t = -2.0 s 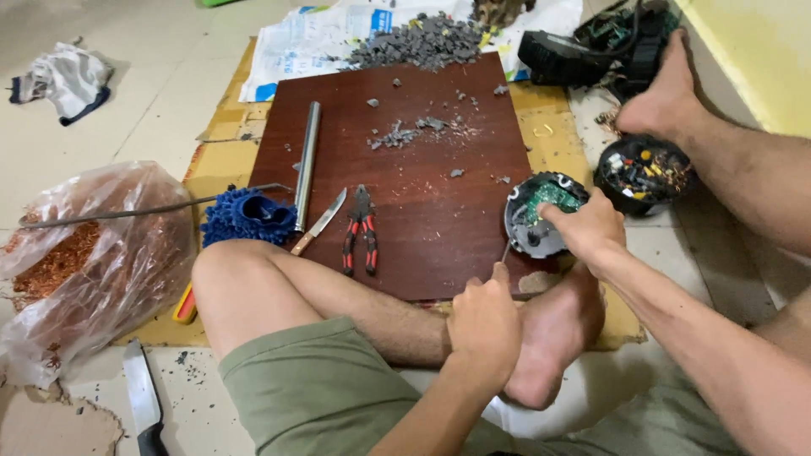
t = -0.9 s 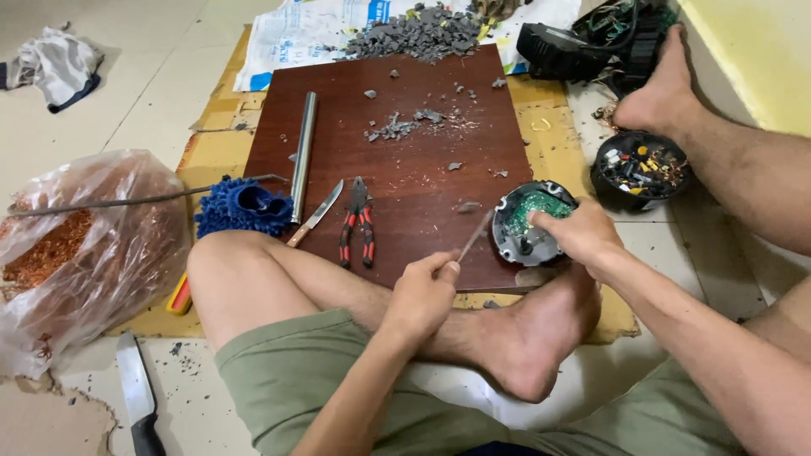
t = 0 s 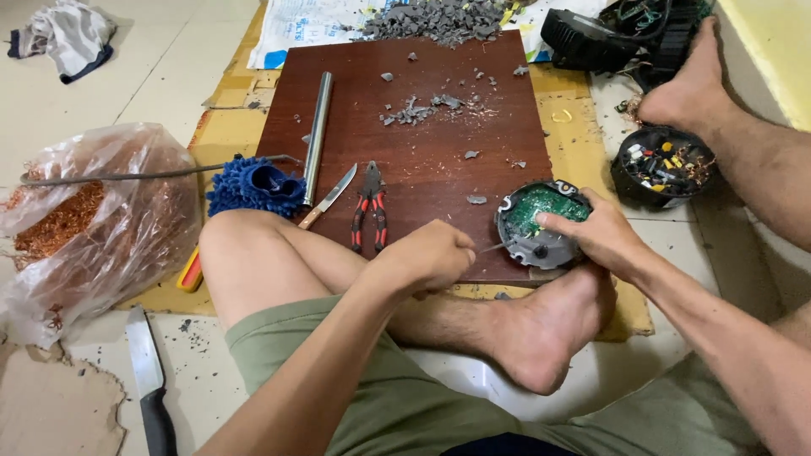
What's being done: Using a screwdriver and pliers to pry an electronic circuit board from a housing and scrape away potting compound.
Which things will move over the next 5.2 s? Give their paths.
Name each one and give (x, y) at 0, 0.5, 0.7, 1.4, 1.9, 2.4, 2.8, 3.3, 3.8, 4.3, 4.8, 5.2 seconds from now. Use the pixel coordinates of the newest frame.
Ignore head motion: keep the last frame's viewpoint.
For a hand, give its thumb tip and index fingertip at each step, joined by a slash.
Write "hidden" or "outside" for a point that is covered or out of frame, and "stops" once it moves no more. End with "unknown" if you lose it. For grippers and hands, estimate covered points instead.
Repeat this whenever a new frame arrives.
round black housing with green circuit board: (542, 224) (549, 220) (554, 213) (546, 214) (552, 215) (560, 211) (572, 208) (560, 211) stops
screwdriver: (479, 251) (505, 254) (512, 255) (498, 253) (489, 252) (505, 251) (518, 245) (512, 244) (501, 246) (513, 242) (490, 245) (511, 242)
left hand: (463, 267)/(479, 272) (500, 282)/(498, 277) (505, 292)/(507, 265) (501, 274)/(501, 280) (478, 265)/(487, 255) (504, 272)/(507, 254) (518, 266)/(517, 250) (503, 263)/(502, 256) (487, 255)/(496, 247) (506, 280)/(504, 252) (481, 253)/(491, 249) (504, 279)/(501, 252)
right hand: (529, 219)/(558, 202) (549, 215)/(577, 202) (550, 205)/(569, 196) (540, 206)/(571, 198) (544, 209)/(583, 206) (555, 203)/(595, 197) (570, 200)/(613, 201) (549, 203)/(593, 196) (551, 203)/(600, 196) (553, 201)/(605, 199) (548, 203)/(595, 199) (556, 201)/(602, 199)

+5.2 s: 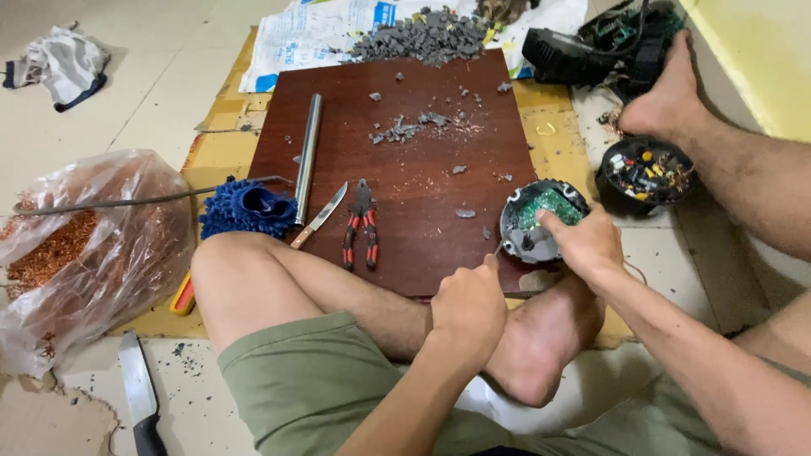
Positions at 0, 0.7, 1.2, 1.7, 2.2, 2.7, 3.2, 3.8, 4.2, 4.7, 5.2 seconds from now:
round black housing with green circuit board: (544, 220) (542, 223) (537, 232) (539, 225) (493, 128) (482, 130) (538, 222) (537, 221) (534, 223) (534, 222) (545, 204)
screwdriver: (494, 256) (486, 276) (488, 276) (432, 273) (434, 272) (436, 274) (471, 283) (464, 274) (468, 273) (471, 257) hidden
left hand: (489, 292)/(486, 266) (467, 317)/(483, 285) (469, 316)/(482, 284) (430, 288)/(431, 270) (431, 293)/(433, 275) (435, 295)/(436, 278) (460, 305)/(468, 285) (459, 293)/(465, 282) (456, 293)/(466, 280) (461, 270)/(470, 264) (495, 243)/(489, 233)
right hand: (536, 214)/(582, 210) (527, 227)/(527, 240) (507, 193)/(519, 198) (540, 228)/(550, 229) (492, 151)/(514, 120) (488, 152)/(504, 126) (536, 229)/(558, 197) (523, 228)/(557, 203) (512, 227)/(556, 202) (516, 222)/(551, 201) (539, 205)/(553, 187)

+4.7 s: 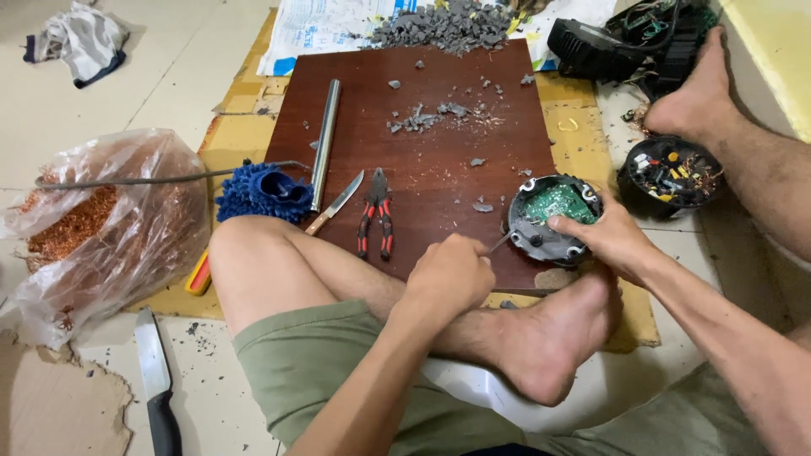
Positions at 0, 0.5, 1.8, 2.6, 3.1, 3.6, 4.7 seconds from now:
round black housing with green circuit board: (555, 218) (566, 200) (564, 224) (564, 216) (569, 214) (564, 230) (560, 234)
screwdriver: (490, 251) hidden (506, 254) (484, 268) (502, 263) (496, 264) (489, 262)
left hand: (481, 263)/(488, 257) (517, 238)/(510, 226) (493, 272)/(500, 269) (477, 282)/(482, 268) (498, 285)/(500, 265) (485, 281)/(496, 269) (473, 276)/(485, 266)
right hand: (537, 218)/(574, 197) (562, 201)/(576, 183) (561, 230)/(592, 183) (558, 213)/(582, 192) (555, 176)/(580, 173) (550, 182)/(553, 186) (544, 184)/(549, 189)

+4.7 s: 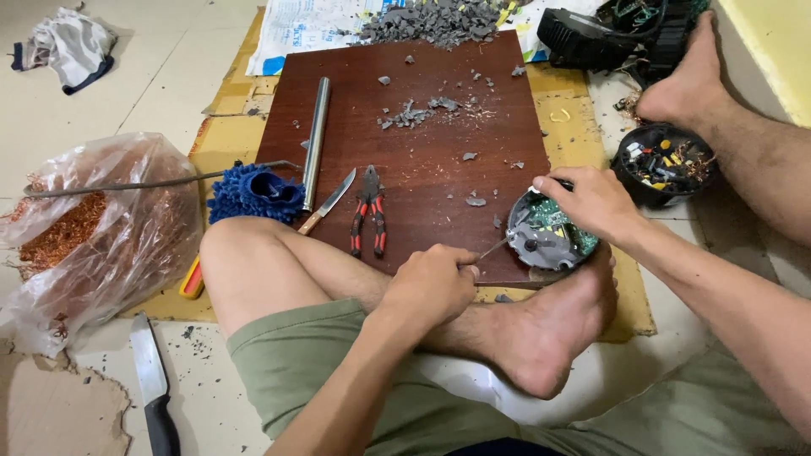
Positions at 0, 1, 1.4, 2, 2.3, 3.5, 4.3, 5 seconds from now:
screwdriver: (480, 257) (507, 244) (499, 243) (500, 256) (506, 255) (484, 263) (507, 274) (494, 258)
left hand: (465, 271)/(477, 261) (504, 290)/(502, 277) (489, 262)/(483, 253) (495, 283)/(499, 269) (505, 278)/(505, 261) (469, 274)/(482, 265) (510, 291)/(509, 276) (481, 278)/(496, 264)

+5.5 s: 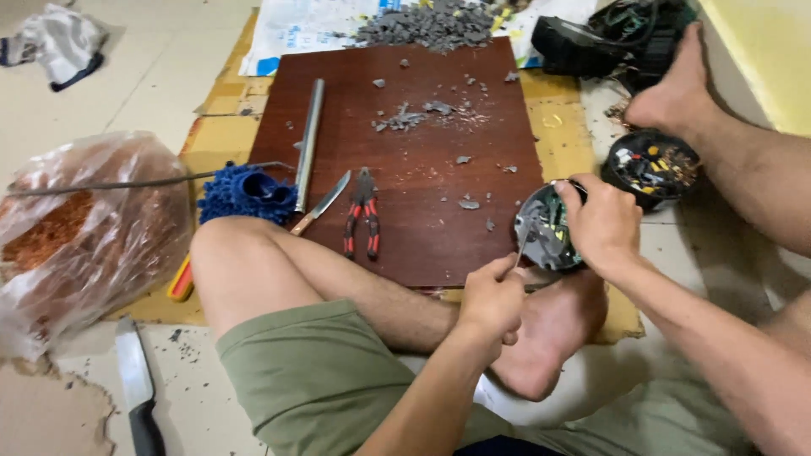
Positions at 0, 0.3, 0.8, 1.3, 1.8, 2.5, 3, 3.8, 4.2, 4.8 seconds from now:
round black housing with green circuit board: (558, 227) (555, 228) (555, 229) (553, 235) (558, 225) (542, 234) (544, 233) (540, 232) (538, 232) (545, 226)
screwdriver: (518, 258) (512, 269) (520, 264) (528, 268) (533, 244) (473, 280) (482, 257) (479, 260) (490, 256) (506, 251)
left hand: (515, 274)/(516, 260) (507, 266)/(512, 261) (516, 289)/(519, 269) (524, 285)/(519, 265) (535, 251)/(536, 248) (469, 276)/(482, 264) (478, 266)/(483, 248) (464, 278)/(476, 269) (485, 252)/(486, 255) (493, 302)/(499, 259)
right hand: (561, 183)/(567, 182) (563, 184)/(567, 185) (565, 185)/(567, 185) (579, 196)/(582, 199) (584, 192)/(586, 187) (544, 189)/(542, 185) (562, 193)/(564, 189) (546, 192)/(544, 187) (528, 182)/(526, 183) (570, 185)/(569, 194)

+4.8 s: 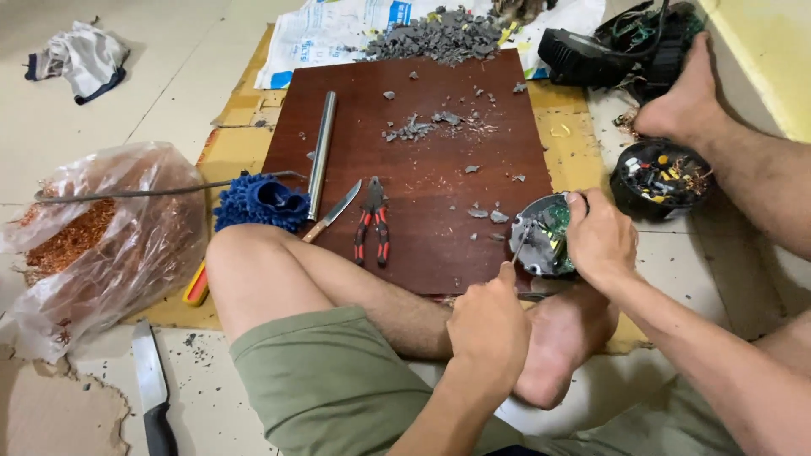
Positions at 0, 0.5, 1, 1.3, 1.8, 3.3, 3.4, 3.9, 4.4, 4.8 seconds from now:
round black housing with green circuit board: (553, 236) (548, 243) (543, 244) (544, 243) (541, 252) stops
screwdriver: (513, 260) (488, 251) (499, 263) (485, 278) (479, 284) (483, 271) (484, 271) (494, 274) (503, 276) (483, 266)
left hand: (501, 310)/(506, 267) (471, 260)/(474, 252) (497, 298)/(495, 272) (480, 292)/(488, 274) (472, 296)/(478, 275) (469, 288)/(476, 290) (468, 289)/(477, 293) (477, 268)/(481, 276) (501, 283)/(504, 270) (468, 282)/(477, 277)
right hand: (577, 194)/(576, 204) (557, 200)/(557, 199) (545, 197)/(543, 198) (549, 201)/(549, 200) (510, 235)/(518, 227) (539, 220)/(549, 214) (540, 219)/(548, 213) (540, 215)/(551, 210) (543, 217)/(558, 213) (535, 219)/(548, 216)

